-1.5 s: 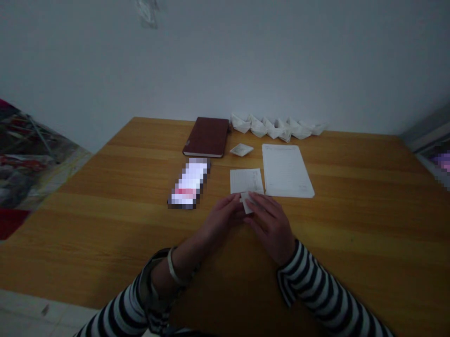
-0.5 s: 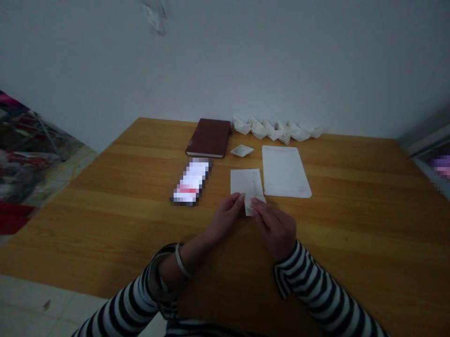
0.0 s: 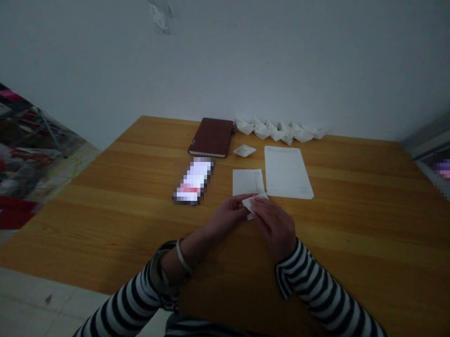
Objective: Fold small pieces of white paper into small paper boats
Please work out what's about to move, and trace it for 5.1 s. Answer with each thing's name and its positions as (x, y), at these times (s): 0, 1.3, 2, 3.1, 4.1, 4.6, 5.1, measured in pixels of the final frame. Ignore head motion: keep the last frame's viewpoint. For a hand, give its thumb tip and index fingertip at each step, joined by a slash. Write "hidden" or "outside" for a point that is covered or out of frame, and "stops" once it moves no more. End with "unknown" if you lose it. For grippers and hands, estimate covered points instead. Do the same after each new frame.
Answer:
small folded white paper: (252, 205) (255, 207) (258, 208) stops
left hand: (259, 209)/(261, 198) (255, 203)/(263, 195) stops
right hand: (257, 215)/(249, 206) (260, 207)/(260, 210) (266, 205)/(265, 211) (268, 201)/(269, 205) (268, 201)/(268, 200) (263, 206)/(263, 206) (262, 208)/(261, 204)

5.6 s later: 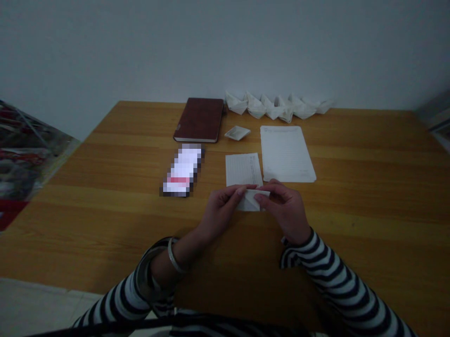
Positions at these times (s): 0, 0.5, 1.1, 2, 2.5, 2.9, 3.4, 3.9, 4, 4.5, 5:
small folded white paper: (254, 199) (253, 201) (250, 202) (245, 205) (246, 197) (244, 196) (247, 195) (248, 195) (246, 196) (239, 209) (254, 200)
left hand: (247, 189)/(257, 187) (246, 187)/(256, 188) (250, 192)/(255, 193) (245, 185)/(253, 192) (252, 195)/(247, 206) (245, 190)/(239, 205) (252, 202)/(249, 199) (249, 200)/(246, 200) (247, 202)/(244, 206) (242, 191)/(244, 202) (252, 204)/(251, 196)
right hand: (255, 197)/(255, 192) (254, 198)/(254, 193) (252, 199)/(253, 199) (251, 201)/(253, 204) (254, 196)/(254, 198) (252, 198)/(253, 200) (253, 194)/(255, 197) (253, 198)/(260, 187) (253, 197)/(262, 186) (246, 210)/(250, 195) (260, 191)/(262, 185)

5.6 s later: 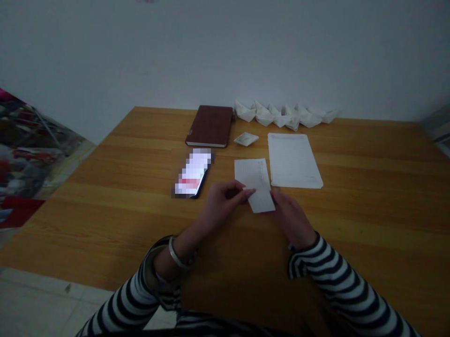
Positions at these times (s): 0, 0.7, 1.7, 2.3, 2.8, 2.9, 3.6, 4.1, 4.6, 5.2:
small folded white paper: (261, 198) (261, 201) (255, 210) (253, 209) (251, 203) (251, 197) (253, 195) (254, 192) (258, 203) (262, 204)
left hand: (255, 194)/(251, 196) (258, 195)/(263, 196) (258, 194)/(265, 199) (255, 193)/(261, 189) (249, 189)/(253, 185) (249, 190)/(253, 184) (249, 192)/(260, 178) (259, 203)/(260, 177) (258, 202)/(251, 172) (262, 202)/(264, 192)
right hand: (273, 191)/(260, 197) (265, 197)/(262, 188) (263, 211)/(254, 193) (264, 212)/(252, 195) (261, 211)/(253, 191) (261, 212)/(251, 192) (265, 210)/(257, 187) (265, 210)/(256, 187) (275, 197)/(270, 188) (270, 194)/(267, 197)

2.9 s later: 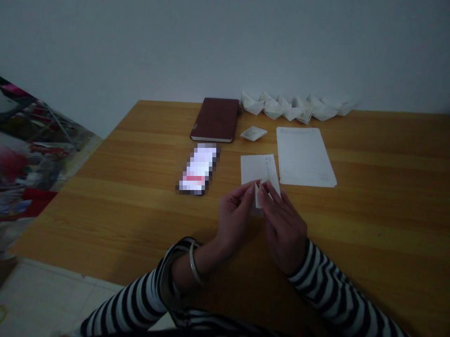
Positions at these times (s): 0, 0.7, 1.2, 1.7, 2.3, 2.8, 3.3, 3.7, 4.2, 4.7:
small folded white paper: (259, 197) (262, 195) (263, 191) (267, 202) (270, 204) (269, 203) (269, 203) (269, 205) (271, 216) (269, 206)
left hand: (256, 189)/(261, 182) (257, 191)/(269, 176) (268, 203)/(269, 175) (267, 202)/(259, 169) (271, 202)/(272, 191) (269, 202)/(274, 195) (270, 200)/(275, 198) (269, 199)/(275, 203) (271, 205)/(277, 212) (269, 202)/(274, 204)
right hand: (270, 212)/(260, 192) (273, 210)/(266, 186) (274, 210)/(266, 186) (285, 196)/(280, 187) (279, 193)/(275, 196) (279, 193)/(276, 195) (282, 191)/(275, 194) (283, 191)/(277, 195) (287, 196)/(289, 207) (292, 191)/(287, 205)

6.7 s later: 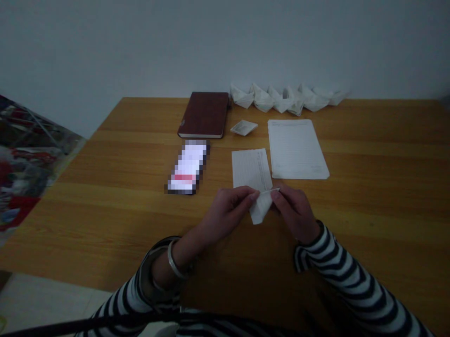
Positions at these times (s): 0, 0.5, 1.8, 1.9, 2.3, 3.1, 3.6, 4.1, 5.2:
small folded white paper: (261, 206) (260, 205) (256, 201) (254, 198) (251, 210) (259, 190) (260, 194) (260, 187) (254, 179)
left hand: (259, 197)/(261, 206) (259, 197)/(257, 207) (254, 189)/(252, 202) (252, 187)/(248, 200) (256, 199)/(248, 203) (251, 202)/(257, 192) (255, 192)/(252, 192) (255, 184)/(251, 188) (251, 182)/(241, 170)
right hand: (271, 193)/(275, 209) (267, 194)/(272, 210) (257, 198)/(258, 216) (255, 199)/(257, 215) (254, 210)/(264, 222) (269, 193)/(260, 178) (264, 200)/(264, 196) (262, 192)/(268, 196) (271, 186)/(271, 174)

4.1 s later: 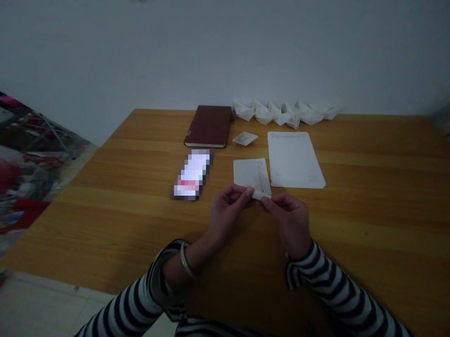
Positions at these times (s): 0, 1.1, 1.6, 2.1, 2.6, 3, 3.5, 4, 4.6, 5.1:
small folded white paper: (259, 195) (253, 187) (261, 187) (254, 181) (255, 188) (256, 191) (258, 201) (261, 189) (261, 194) (262, 190)
left hand: (254, 192)/(251, 195) (251, 190)/(242, 178) (255, 199)/(248, 174) (249, 198)/(251, 180) (245, 194)/(249, 189) (253, 200)/(257, 184) (253, 204)/(255, 200) (259, 195)/(252, 198) (258, 196)/(256, 197) (258, 192)/(254, 198)
right hand: (261, 199)/(266, 203) (269, 194)/(269, 183) (267, 197)/(267, 187) (276, 190)/(272, 186) (270, 195)/(262, 186) (266, 199)/(260, 187) (263, 205)/(263, 199) (265, 196)/(269, 202) (265, 194)/(269, 201) (267, 191)/(270, 193)

